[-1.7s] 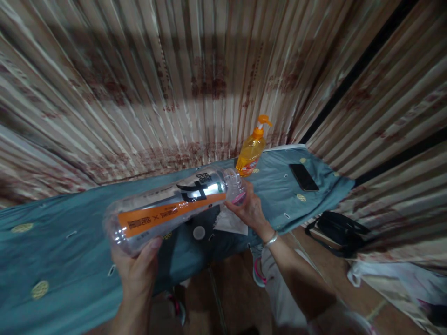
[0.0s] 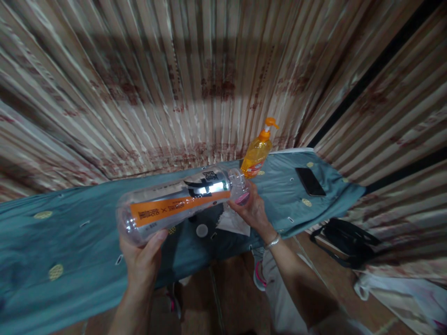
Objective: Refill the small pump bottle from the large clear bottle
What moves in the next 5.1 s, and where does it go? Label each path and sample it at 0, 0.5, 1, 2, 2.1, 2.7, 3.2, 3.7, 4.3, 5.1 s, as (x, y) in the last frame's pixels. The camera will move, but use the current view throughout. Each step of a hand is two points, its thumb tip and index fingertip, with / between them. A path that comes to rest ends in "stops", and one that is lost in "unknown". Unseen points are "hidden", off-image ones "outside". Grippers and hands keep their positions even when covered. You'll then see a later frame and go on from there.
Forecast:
left hand: (168, 223)/(143, 203) (166, 223)/(140, 202) (166, 223)/(138, 201) (166, 224)/(142, 205) (167, 224)/(138, 202) (168, 222)/(145, 202) (168, 222)/(146, 202) (170, 221)/(144, 198) (174, 219)/(143, 192) (173, 218)/(146, 193)

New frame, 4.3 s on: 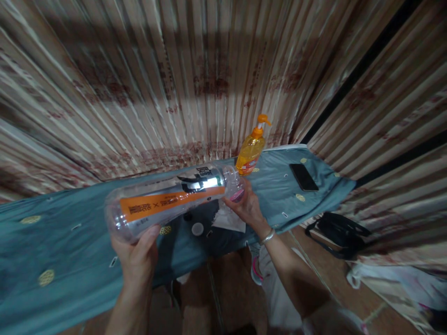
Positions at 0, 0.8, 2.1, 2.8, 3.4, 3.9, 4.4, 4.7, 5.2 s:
large clear bottle with orange label: (168, 200) (169, 199) (173, 192) stops
left hand: (165, 219)/(133, 193) (164, 218)/(136, 194) (164, 212)/(145, 195) (164, 210)/(142, 192) (164, 213)/(136, 192) (165, 212)/(135, 188) (165, 212)/(136, 188) (166, 213)/(136, 187) (167, 214)/(142, 192)

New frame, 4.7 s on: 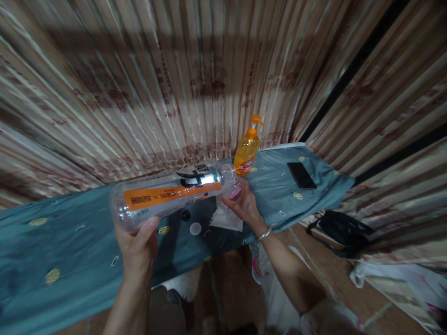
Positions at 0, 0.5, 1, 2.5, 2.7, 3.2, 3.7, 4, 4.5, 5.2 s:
left hand: (161, 212)/(133, 188) (162, 213)/(140, 193) (162, 214)/(136, 193) (164, 219)/(134, 198) (164, 219)/(131, 197) stops

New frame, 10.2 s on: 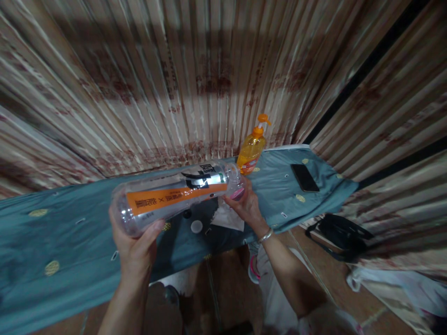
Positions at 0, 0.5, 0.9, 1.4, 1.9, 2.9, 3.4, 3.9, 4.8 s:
left hand: (165, 216)/(127, 190) (165, 217)/(127, 190) (166, 216)/(129, 188) (164, 214)/(127, 187) (165, 216)/(120, 185) (166, 212)/(128, 188) (166, 211)/(130, 189) (168, 210)/(132, 184) (168, 210)/(137, 183)

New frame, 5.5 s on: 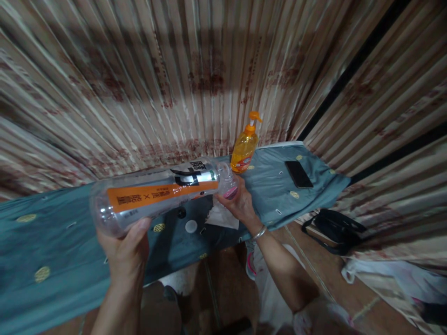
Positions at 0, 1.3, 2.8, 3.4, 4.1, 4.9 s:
left hand: (156, 212)/(114, 181) (158, 215)/(120, 191) stops

